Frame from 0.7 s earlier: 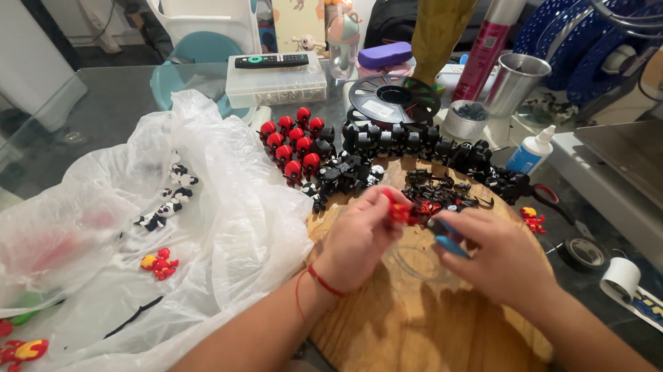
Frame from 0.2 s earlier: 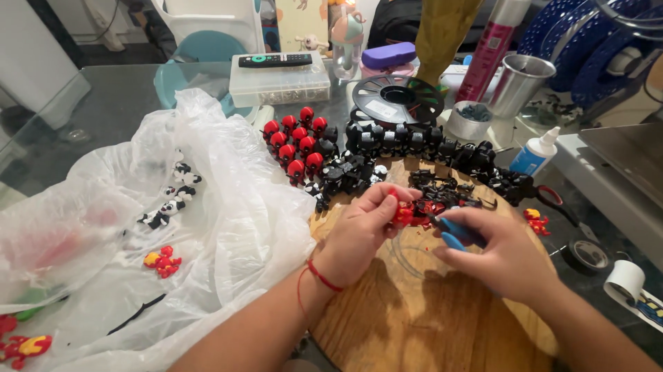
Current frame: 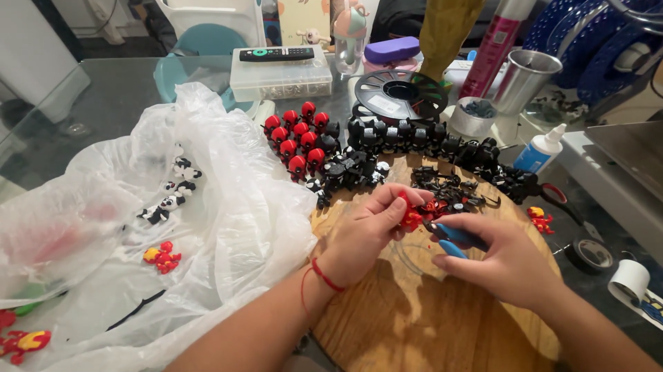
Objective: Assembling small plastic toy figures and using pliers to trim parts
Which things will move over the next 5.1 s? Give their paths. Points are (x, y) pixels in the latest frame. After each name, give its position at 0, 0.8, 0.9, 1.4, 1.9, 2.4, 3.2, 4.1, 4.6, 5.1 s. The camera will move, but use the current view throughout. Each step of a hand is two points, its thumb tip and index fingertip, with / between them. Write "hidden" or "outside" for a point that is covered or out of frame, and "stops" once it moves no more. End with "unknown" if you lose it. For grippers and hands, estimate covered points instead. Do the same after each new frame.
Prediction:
small red and yellow toy figure: (409, 215) (416, 223) (416, 222) (417, 215) (410, 220) (407, 208) (390, 205) (403, 207) (395, 205) (404, 208)
blue-handled cutting pliers: (449, 239) (447, 250) (447, 251) (448, 243) (442, 245) (435, 239) (449, 251) (465, 214) (466, 215) (460, 219)
left hand: (406, 200)/(417, 204) (417, 213)/(428, 219) (415, 211)/(427, 219) (421, 214)/(425, 203) (411, 205)/(419, 205) (401, 196)/(412, 193) (382, 193)/(395, 190) (397, 196)/(417, 181) (390, 190)/(413, 177) (398, 210)/(422, 197)
right hand: (435, 262)/(433, 229) (438, 273)/(426, 242) (437, 272)/(426, 247) (433, 255)/(440, 246) (430, 263)/(433, 236) (419, 255)/(421, 215) (439, 251)/(450, 230) (457, 224)/(461, 190) (451, 221)/(455, 203) (448, 228)/(459, 192)

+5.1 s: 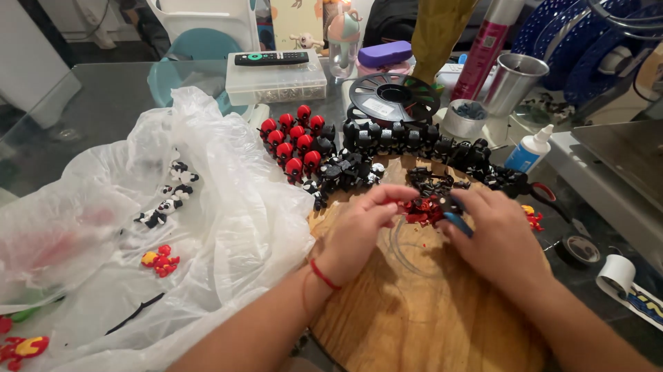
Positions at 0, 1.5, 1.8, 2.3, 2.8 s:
small red and yellow toy figure: (400, 208) (383, 203) (395, 222) (400, 210) (404, 198)
blue-handled cutting pliers: (454, 217) (434, 236) (424, 244) (428, 253) (435, 239)
left hand: (394, 209)/(417, 196) (375, 181)/(400, 164) (399, 194)/(417, 173) (410, 206)/(430, 182) (419, 211)/(410, 199)
right hand: (443, 227)/(452, 191) (417, 255)/(419, 218) (410, 269)/(410, 230) (411, 271)/(409, 268) (419, 252)/(429, 249)

